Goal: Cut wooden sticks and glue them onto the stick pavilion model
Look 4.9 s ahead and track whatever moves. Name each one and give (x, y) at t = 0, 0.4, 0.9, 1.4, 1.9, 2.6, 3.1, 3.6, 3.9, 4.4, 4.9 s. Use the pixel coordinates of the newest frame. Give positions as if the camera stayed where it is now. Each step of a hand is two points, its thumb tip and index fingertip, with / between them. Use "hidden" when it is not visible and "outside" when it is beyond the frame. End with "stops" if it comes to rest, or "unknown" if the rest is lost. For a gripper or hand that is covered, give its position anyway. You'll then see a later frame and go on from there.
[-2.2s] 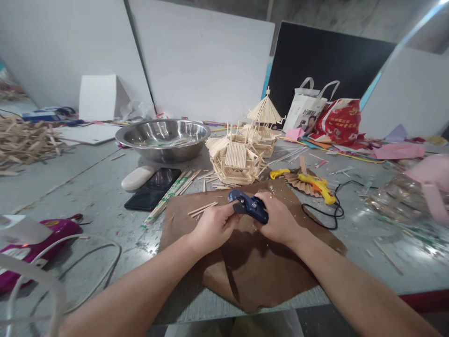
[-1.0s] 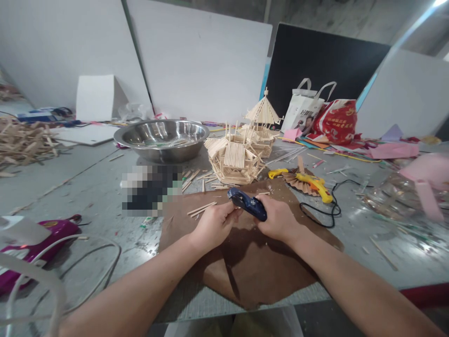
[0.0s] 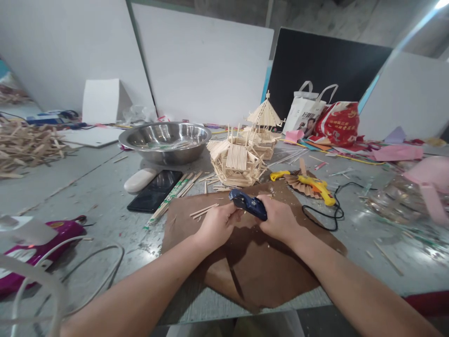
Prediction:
blue cutting pliers: (251, 205) (251, 203) (255, 196) (254, 199) (252, 201) (251, 201) (251, 201) (251, 202) (251, 201) (250, 201) (258, 193)
short wooden stick: (236, 211) (237, 207) (232, 191) (221, 165) (224, 156) (225, 154) (226, 154) (225, 155) (225, 154) (225, 155) (231, 172)
left hand: (240, 212)/(241, 220) (242, 212)/(241, 222) (234, 196)/(231, 206) (222, 168)/(220, 173) (227, 160)/(225, 164) (226, 158)/(226, 164) (225, 158)/(225, 164) (227, 159)/(226, 165) (227, 159)/(226, 163) (228, 158)/(226, 162) (231, 174)/(228, 183)
right hand: (260, 217)/(255, 201) (260, 214)/(258, 203) (262, 208)/(261, 193) (262, 208)/(259, 194) (260, 211)/(256, 196) (259, 210)/(255, 197) (258, 211)/(255, 196) (258, 212)/(255, 196) (258, 212)/(255, 196) (259, 213)/(254, 197) (263, 206)/(260, 188)

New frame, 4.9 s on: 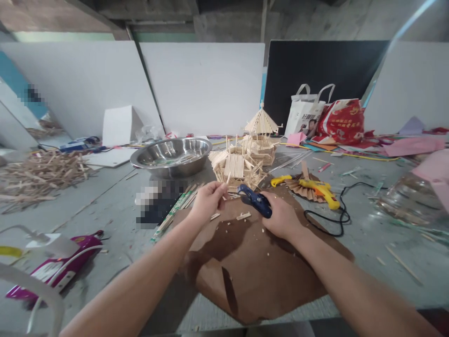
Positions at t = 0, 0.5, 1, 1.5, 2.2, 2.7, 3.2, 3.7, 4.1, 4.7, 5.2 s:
blue cutting pliers: (257, 201) (258, 203) (257, 205) (256, 205) (255, 204) (254, 203) (265, 194) (258, 203) (256, 204) stops
short wooden stick: (228, 183) (242, 206) (243, 208) (243, 210) (245, 212) (243, 208) (240, 201) (221, 176) (223, 168) (225, 165) (225, 164)
left hand: (227, 185)/(226, 194) (244, 209)/(243, 218) (246, 211)/(245, 220) (245, 213)/(244, 222) (246, 214)/(244, 224) (245, 211)/(244, 222) (241, 209)/(239, 217) (224, 183)/(223, 183) (225, 172)/(222, 178) (227, 170)/(223, 175) (227, 169)/(222, 174)
right hand: (263, 214)/(259, 196) (260, 215)/(258, 196) (260, 216)/(257, 198) (260, 216)/(258, 200) (260, 216)/(258, 204) (259, 215)/(259, 206) (269, 205)/(270, 194) (265, 212)/(264, 200) (265, 214)/(261, 200) stops

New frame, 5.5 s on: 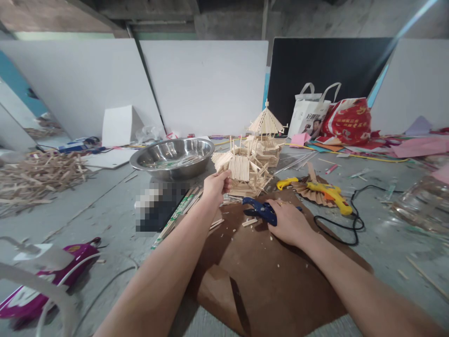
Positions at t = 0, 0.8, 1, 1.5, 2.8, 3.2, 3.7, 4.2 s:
blue cutting pliers: (262, 211) (262, 211) (262, 211) (262, 211) (270, 221) stops
yellow hot glue gun: (333, 194) (333, 194) (333, 194) (333, 194) hidden (326, 177) (276, 155) (245, 155)

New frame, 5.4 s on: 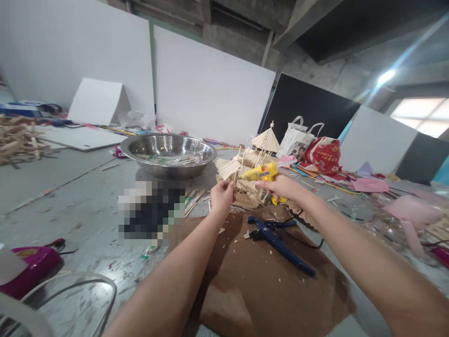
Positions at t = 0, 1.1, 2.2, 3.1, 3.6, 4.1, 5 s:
yellow hot glue gun: (263, 174) (260, 174) (264, 168) (262, 169) (263, 169) (262, 169) (316, 202)
left hand: (235, 182)/(234, 189) (236, 181)/(233, 188) (238, 181)/(234, 188) (234, 184)/(234, 188) (237, 183)/(236, 192) (236, 183)/(235, 190) (230, 187)/(228, 196)
right hand: (256, 184)/(265, 189) (254, 186)/(256, 185) (256, 177)/(262, 182) (255, 178)/(260, 184) (255, 178)/(261, 183) (254, 176)/(258, 181) (312, 195)/(307, 200)

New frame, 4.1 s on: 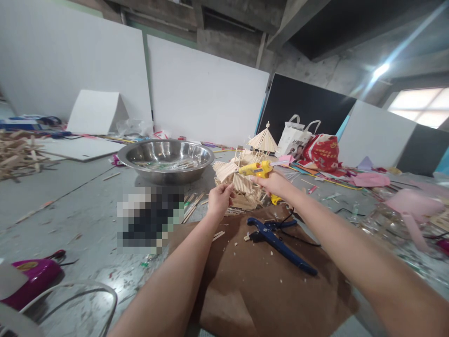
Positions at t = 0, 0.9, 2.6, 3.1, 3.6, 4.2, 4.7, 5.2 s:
yellow hot glue gun: (258, 170) (317, 201) hidden (324, 202) (319, 201) stops
short wooden stick: hidden hidden hidden hidden (215, 195) (241, 194) (255, 188) (255, 186)
left hand: (233, 185)/(233, 193) (228, 190)/(226, 199) (203, 214)/(201, 216) (209, 204)/(206, 201) (211, 198)/(207, 201) (240, 194)/(240, 197) (256, 197)/(255, 197) (255, 193)/(255, 195)
right hand: (251, 178)/(256, 182) (311, 194)/(306, 199) unknown

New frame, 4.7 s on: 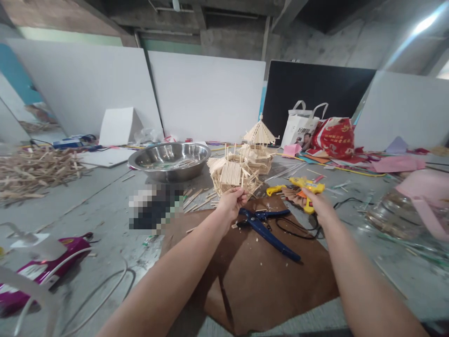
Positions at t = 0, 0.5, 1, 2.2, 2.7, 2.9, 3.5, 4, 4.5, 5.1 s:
blue cutting pliers: (260, 224) (260, 224) (260, 224) (260, 224) (260, 224) (260, 224) (260, 223) (266, 205) (275, 184) (269, 187)
yellow hot glue gun: (308, 190) (307, 190) (305, 190) (304, 190) (310, 190) (309, 196) (311, 202) stops
short wooden stick: (242, 181) (242, 179) (241, 180) (241, 177) (243, 185) (244, 190) (234, 202) (239, 205) (252, 217) (255, 217)
left hand: (243, 189)/(242, 189) (242, 186)/(242, 187) (244, 188)/(242, 187) (244, 184)/(244, 186) (245, 191)/(245, 190) (245, 197)/(244, 197) (232, 210)/(231, 214) (237, 215)/(237, 219) (245, 222)/(248, 227) (251, 224)/(249, 232)
right hand: (301, 189)/(301, 190) (300, 190)/(300, 193) (299, 190)/(300, 192) (298, 191)/(299, 193) (303, 189)/(303, 191) (307, 191)/(304, 197) (267, 221)/(278, 224) (271, 219)/(274, 218) (278, 202)/(282, 210) (268, 209)/(259, 202)

